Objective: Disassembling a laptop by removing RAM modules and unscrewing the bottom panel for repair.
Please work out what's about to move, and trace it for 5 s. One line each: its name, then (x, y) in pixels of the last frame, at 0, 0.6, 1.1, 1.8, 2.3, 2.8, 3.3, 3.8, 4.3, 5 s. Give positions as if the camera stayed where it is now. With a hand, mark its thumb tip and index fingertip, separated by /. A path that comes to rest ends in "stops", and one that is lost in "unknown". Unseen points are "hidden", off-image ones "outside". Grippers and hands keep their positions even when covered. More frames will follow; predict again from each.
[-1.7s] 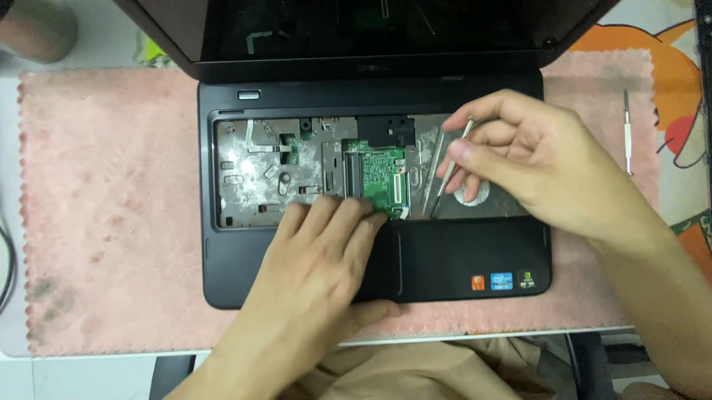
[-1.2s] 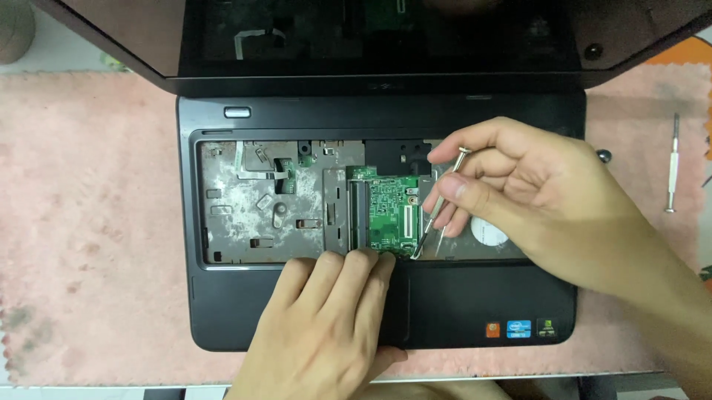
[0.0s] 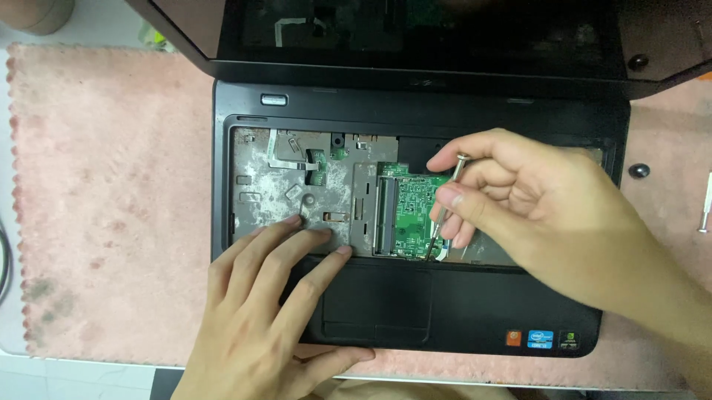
black Dell laptop: (414, 211) (414, 211) (414, 211) (414, 211) (414, 211) (414, 211) (423, 229) (406, 200) (411, 203) (410, 224)
silver precision screwdriver: (446, 202) (476, 184) (530, 188) (549, 254) hidden hidden hidden outside (690, 128) outside
left hand: (371, 353)/(345, 248) (374, 350)/(346, 250) (323, 318)/(286, 244) (222, 178)/(218, 178) (161, 229)/(155, 179) unknown
right hand: (444, 197)/(430, 173) (478, 178)/(484, 156) (545, 200)/(564, 164) (549, 272)/(536, 248) (649, 260)/(640, 229) unknown

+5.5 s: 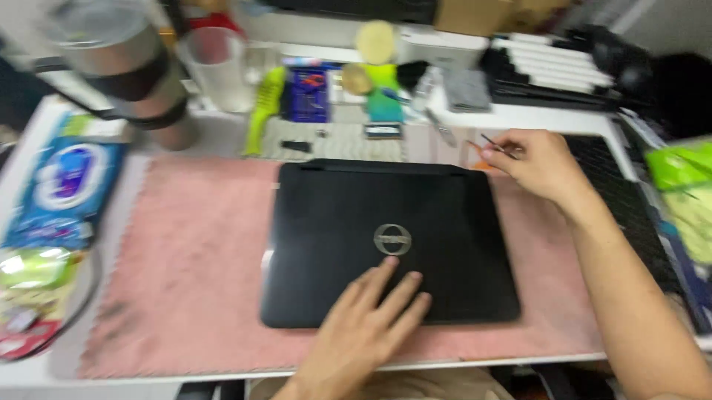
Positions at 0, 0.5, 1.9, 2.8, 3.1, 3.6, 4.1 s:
black Dell laptop: (389, 244) (389, 244) (389, 244) (389, 244) (389, 244) (398, 227) (211, 75)
silver precision screwdriver: (500, 148) (551, 201) (323, 64) (446, 140) (543, 233) (573, 269) hidden
silver precision screwdriver: (547, 218) (547, 222) (313, 85) hidden hidden hidden hidden
left hand: (403, 324)/(426, 298) (404, 316)/(440, 296) (401, 305)/(419, 273) (412, 320)/(423, 273) (399, 311)/(426, 275) (418, 288)/(453, 242) (244, 170)/(216, 156)
right hand: (485, 156)/(486, 155) (532, 218)/(557, 225) (314, 85)/(316, 64) (431, 148)/(436, 162) (518, 231)/(533, 274) (531, 250)/(494, 262) (518, 224)/(460, 218)

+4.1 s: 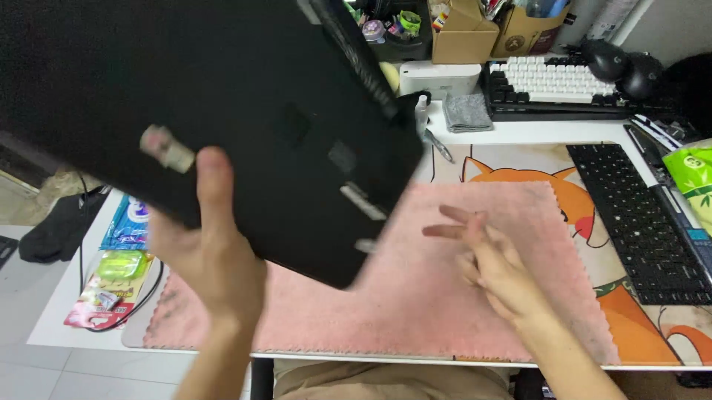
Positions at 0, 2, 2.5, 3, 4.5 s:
black Dell laptop: (222, 111) (386, 257) stops
silver precision screwdriver: hidden (362, 125) (494, 158) (491, 167) (492, 179)
right hand: (479, 215)/(440, 216) (370, 131)/(364, 131) (483, 164)/(485, 160) (484, 168)/(489, 158) (485, 185)/(497, 172)

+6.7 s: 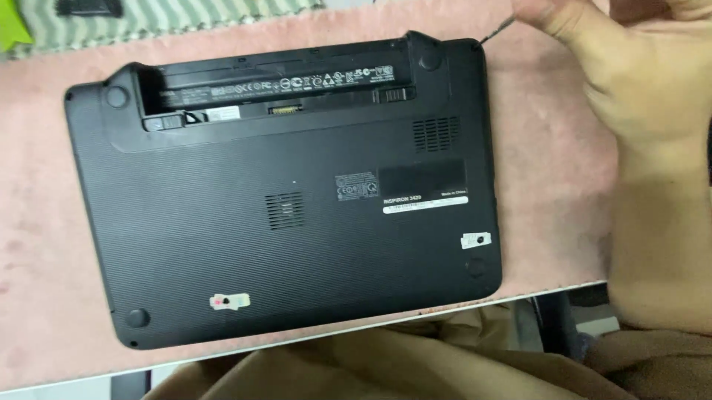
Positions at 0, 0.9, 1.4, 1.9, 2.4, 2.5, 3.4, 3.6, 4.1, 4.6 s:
silver precision screwdriver: hidden (528, 4) outside (516, 14) outside outside outside (586, 190) (540, 273) (522, 284)

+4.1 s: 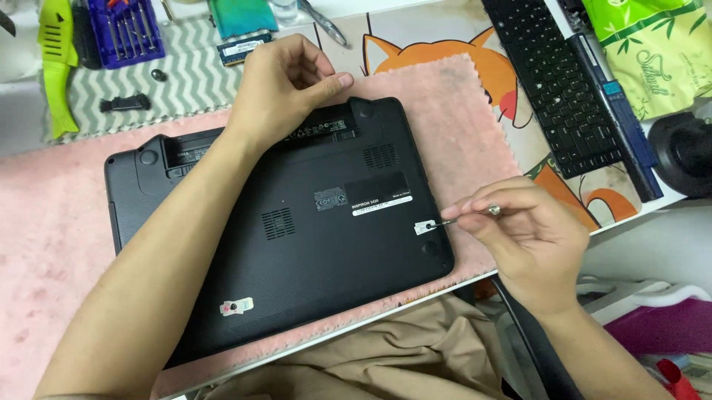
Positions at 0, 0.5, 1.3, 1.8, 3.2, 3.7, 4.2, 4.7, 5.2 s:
silver precision screwdriver: (465, 218) (455, 228) (452, 225) (449, 226) (463, 210) (465, 208) (469, 211) (448, 224) (449, 224)
left hand: (353, 81)/(327, 78) (342, 74)/(335, 75) (343, 76)/(338, 79) (355, 77)/(342, 77) (424, 222)/(431, 214) (426, 224)/(430, 219) (427, 226)/(441, 208) (431, 233)/(435, 218) (423, 228)/(446, 215)
right hand: (459, 220)/(478, 211) (445, 223)/(453, 223) (441, 225)/(456, 217) (447, 221)/(458, 221) (473, 213)/(477, 180) (476, 209)/(485, 175) (476, 211)/(486, 182) (458, 226)/(448, 215) (446, 230)/(455, 204)

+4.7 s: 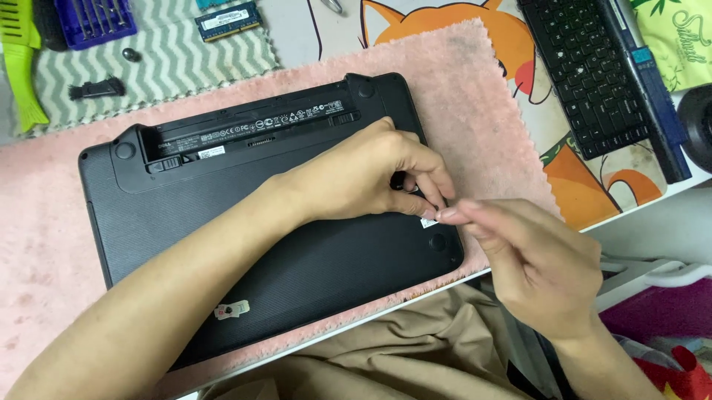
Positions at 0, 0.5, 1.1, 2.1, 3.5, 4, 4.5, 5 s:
silver precision screwdriver: (462, 218) (463, 217) (503, 153) (156, 53) (502, 206) (488, 184) (517, 254) (495, 266)
small round black magnet: (131, 54) (131, 54) (131, 54) hidden (486, 213) (468, 180) stops
left hand: (442, 226)/(446, 210) (432, 220)/(459, 206) (433, 198)/(433, 188) (372, 53)/(367, 45) (467, 223)/(464, 200) (393, 179)/(399, 161) (366, 168)/(380, 156) (374, 187)/(394, 148)
right hand: (473, 219)/(462, 208) (458, 222)/(470, 196) (510, 133)/(519, 78) (167, 64)/(165, 56) (468, 223)/(477, 200) (464, 195)/(464, 168) (507, 253)/(496, 251) (481, 275)/(481, 259)

